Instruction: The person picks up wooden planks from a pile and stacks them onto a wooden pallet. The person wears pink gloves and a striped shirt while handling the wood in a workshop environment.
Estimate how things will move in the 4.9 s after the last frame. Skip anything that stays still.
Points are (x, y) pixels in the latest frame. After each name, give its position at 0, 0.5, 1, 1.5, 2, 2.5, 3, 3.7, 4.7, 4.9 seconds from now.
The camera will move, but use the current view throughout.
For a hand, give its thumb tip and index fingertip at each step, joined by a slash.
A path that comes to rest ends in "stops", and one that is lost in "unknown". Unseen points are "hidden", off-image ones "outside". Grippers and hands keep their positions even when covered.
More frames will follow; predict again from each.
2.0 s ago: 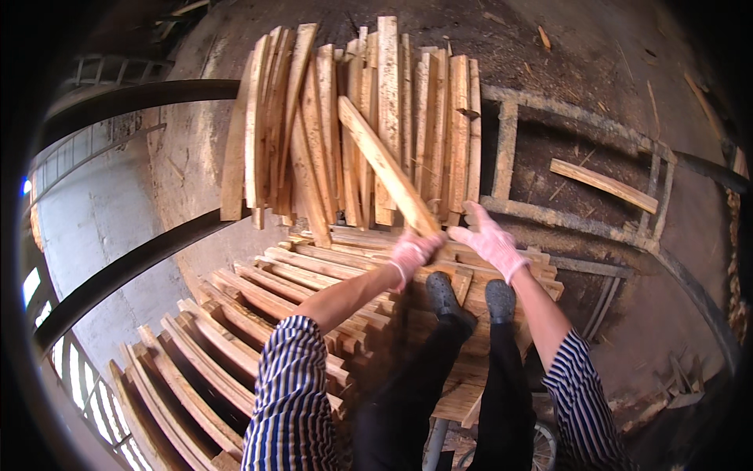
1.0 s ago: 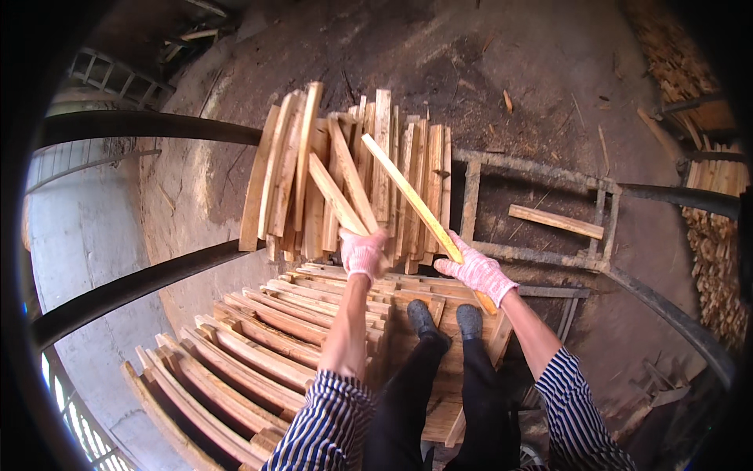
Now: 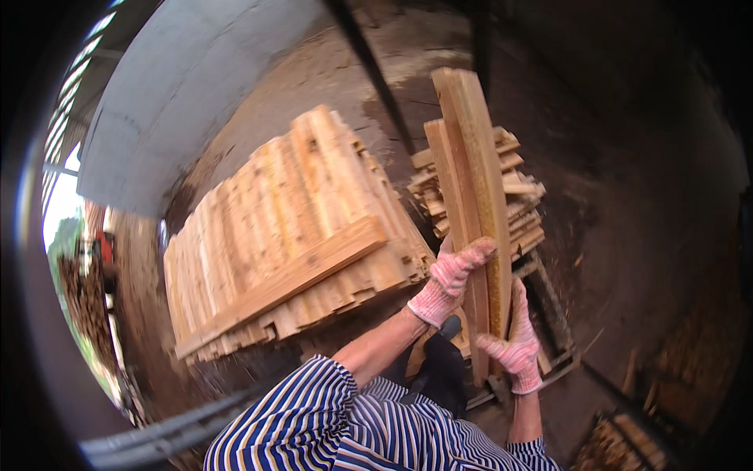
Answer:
wooden plank: (487, 206) (144, 130) (154, 161) (149, 181) (190, 222) (178, 245) (170, 245) (203, 229) (216, 215) (216, 215)
wooden plank: (456, 224) (81, 187) (132, 195) (122, 257) (151, 301) (172, 332) (205, 256) (260, 167) (288, 146) (288, 146)
left hand: (483, 252)/(490, 241) (123, 148)/(138, 116) (190, 197)/(195, 169) (122, 230)/(130, 206) (178, 312)/(175, 280) (196, 340)/(193, 312) (199, 270)/(192, 230) (184, 259)/(181, 239) (278, 231)/(277, 198) (319, 196)/(319, 168)
right hand: (474, 341)/(514, 283) (199, 179)/(200, 94) (231, 206)/(219, 163) (193, 212)/(183, 166) (220, 213)/(208, 194) (195, 232)/(187, 228) (238, 253)/(228, 230) (285, 159)/(271, 151) (408, 347)/(414, 334) (445, 309)/(451, 301)

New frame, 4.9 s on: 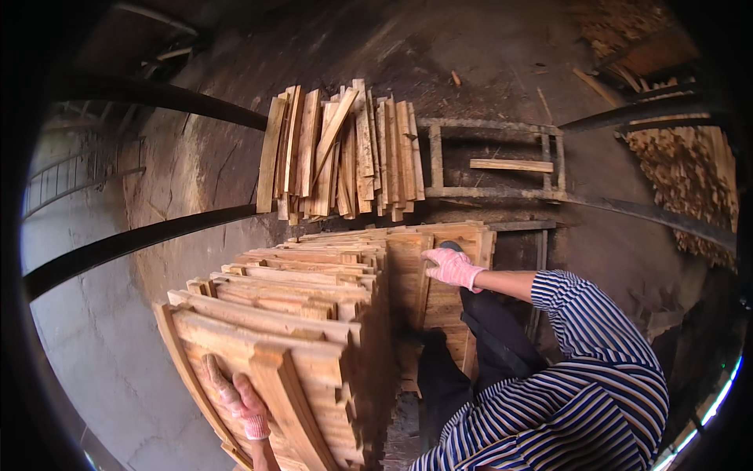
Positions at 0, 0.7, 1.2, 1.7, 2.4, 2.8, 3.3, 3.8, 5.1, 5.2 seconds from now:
wooden plank: (322, 183) (329, 165) (372, 154) (524, 169) hidden hidden hidden hidden hidden hidden
right hand: (428, 272)/(423, 257) (318, 208)/(336, 214) (399, 198)/(394, 199) (510, 209)/(498, 217) unknown

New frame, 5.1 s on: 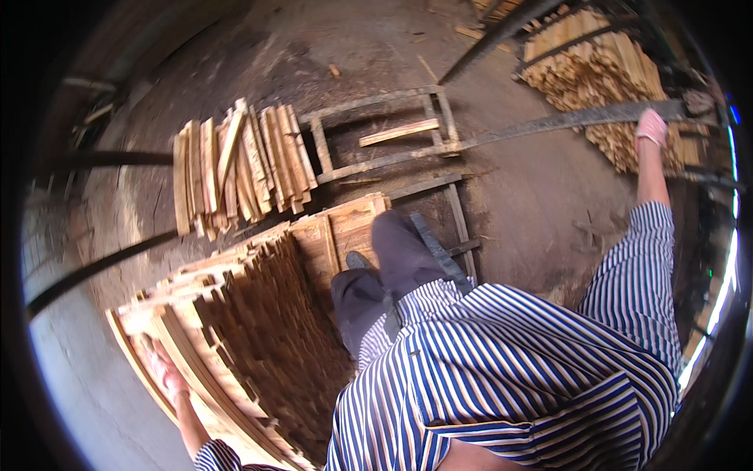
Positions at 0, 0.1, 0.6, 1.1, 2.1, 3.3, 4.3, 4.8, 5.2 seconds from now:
curved wooden plank: (399, 132) (399, 132) (399, 132) (399, 132) (399, 132) (323, 126) (307, 126) (332, 146) (336, 154)
bundle of wooden planks: (292, 151) (292, 151) (292, 151) (292, 151) (292, 151) (287, 155) (309, 140) (334, 158) (333, 174)
left hand: (156, 342)/(141, 333) (140, 355)/(124, 342) (319, 287)/(300, 283) (399, 309)/(392, 314) (327, 217)/(324, 217) (286, 195)/(296, 192) (313, 156)/(317, 159) (350, 161)/(342, 176) (383, 201)/(354, 211)
right hand: (645, 116)/(645, 121) (628, 121)/(629, 126) (635, 116)/(631, 132) (624, 94)/(629, 90) (401, 153)/(399, 135) (330, 140)/(329, 126) (306, 124)/(307, 128) (329, 144)/(338, 150) (365, 178)/(359, 177)

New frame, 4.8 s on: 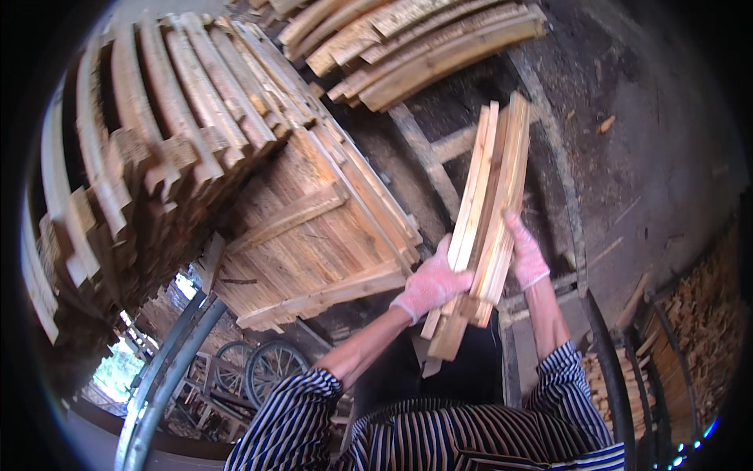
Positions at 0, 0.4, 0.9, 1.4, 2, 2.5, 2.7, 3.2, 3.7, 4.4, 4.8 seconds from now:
curved wooden plank: (506, 206) (492, 255) (242, 314) (294, 270) (272, 307) (257, 311) (246, 292) (245, 290) (245, 290) (238, 294) (253, 283)
bundle of wooden planks: (482, 218) (440, 260) (210, 334) (267, 295) (251, 332) (240, 329) (237, 301) (233, 298) (233, 298) (228, 309) (229, 303)
left hand: (478, 277)/(447, 236) (403, 367)/(377, 306) (269, 382)/(238, 330) (254, 304)/(255, 286) (254, 337)/(257, 318) (231, 325)/(236, 314) (227, 298)/(235, 288) (216, 284)/(202, 271) (215, 287)/(200, 281) (238, 310)/(227, 308) (242, 303)/(231, 298)
right hand: (512, 213)/(499, 212) (440, 345)/(446, 293) (287, 384)/(286, 349) (295, 283)/(287, 274) (256, 341)/(267, 310) (233, 331)/(242, 316) (231, 306)/(244, 281) (295, 211)/(276, 194) (261, 244)/(248, 227) (242, 303)/(232, 283) (256, 286)/(245, 263)

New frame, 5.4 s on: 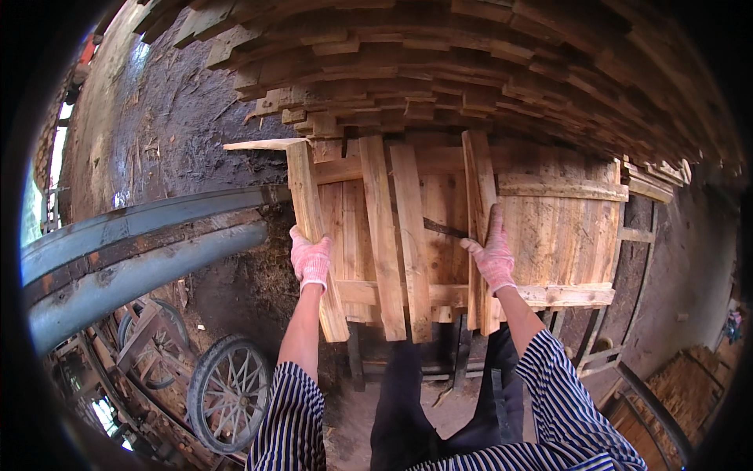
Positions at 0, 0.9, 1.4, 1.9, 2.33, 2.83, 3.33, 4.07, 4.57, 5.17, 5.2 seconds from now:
curved wooden plank: (484, 230) (481, 228) (481, 228) (445, 234) (366, 236) (337, 234) (346, 238) stops
bundle of wooden planks: (314, 235) (333, 218) (333, 226) (315, 241) (314, 244) (310, 228) (326, 235) stops
bundle of wooden planks: (650, 187) (650, 187) (650, 187) (650, 187) (650, 187) (650, 187) (650, 187) (652, 193) (668, 229) (666, 281) (667, 285)
left hand: (329, 238)/(297, 228) (335, 215)/(319, 198) (325, 212)/(309, 191) (302, 228)/(289, 215) (303, 224)/(293, 212) (284, 217)/(276, 213) (515, 238)/(508, 203) (621, 176)/(603, 159) (649, 252)/(634, 242) (622, 322)/(611, 300) (621, 330)/(609, 305)
right hand: (467, 243)/(498, 205) (334, 228)/(359, 202) (347, 215)/(383, 194) (431, 244)/(469, 220) (363, 246)/(388, 221) (330, 252)/(354, 219) (543, 304)/(555, 286) (636, 185)/(629, 192) (651, 237)/(637, 229) (641, 304)/(626, 289) (641, 311)/(627, 294)

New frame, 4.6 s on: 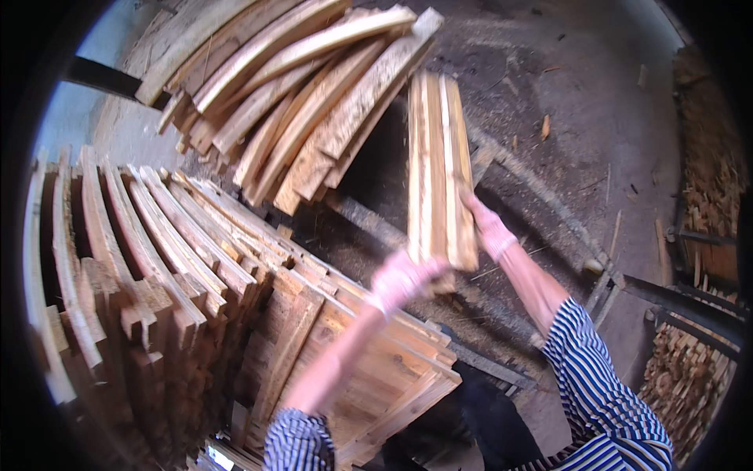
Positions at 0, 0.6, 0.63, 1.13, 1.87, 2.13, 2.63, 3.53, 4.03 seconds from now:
bundle of wooden planks: (440, 177) (466, 404) (460, 426) outside outside outside (281, 470) outside outside
left hand: (446, 269)/(428, 259) (441, 448)/(421, 418) (440, 462)/(417, 430) outside/(270, 467) outside outside (280, 438)/(272, 433) (286, 457)/(274, 457) (269, 458)/(258, 458)
right hand: (455, 196)/(440, 193) (472, 398)/(453, 366) (471, 417)/(454, 377) outside/(325, 469) outside outside (323, 400)/(313, 372) (294, 454)/(282, 435) (282, 461)/(267, 444)

